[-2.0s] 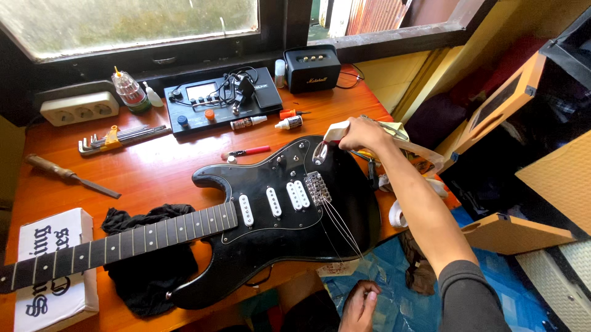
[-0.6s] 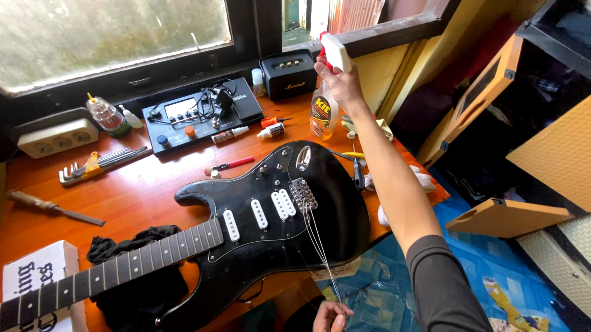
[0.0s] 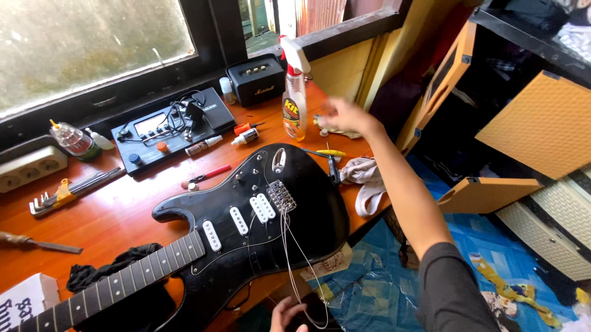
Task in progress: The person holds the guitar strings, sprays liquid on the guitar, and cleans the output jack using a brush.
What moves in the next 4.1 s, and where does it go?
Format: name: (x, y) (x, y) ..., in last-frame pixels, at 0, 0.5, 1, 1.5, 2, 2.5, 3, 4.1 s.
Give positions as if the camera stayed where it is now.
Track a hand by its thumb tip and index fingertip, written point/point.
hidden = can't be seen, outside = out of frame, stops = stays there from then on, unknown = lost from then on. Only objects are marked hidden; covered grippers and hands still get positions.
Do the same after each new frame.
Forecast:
yellow toothbrush: (330, 153) (328, 149) (339, 118) (308, 168) (294, 172) (289, 171) (292, 172) (294, 171)
left hand: (308, 323)/(292, 300) (232, 316)/(239, 291) (222, 207)/(224, 195) (223, 186)/(210, 169) (230, 191)/(222, 178) stops
right hand: (319, 123)/(322, 104) (339, 151)/(336, 146) (336, 130)/(336, 115) (310, 177)/(309, 168) (299, 177)/(296, 172) (293, 176)/(287, 169) (302, 178)/(294, 170) (301, 173)/(296, 168)

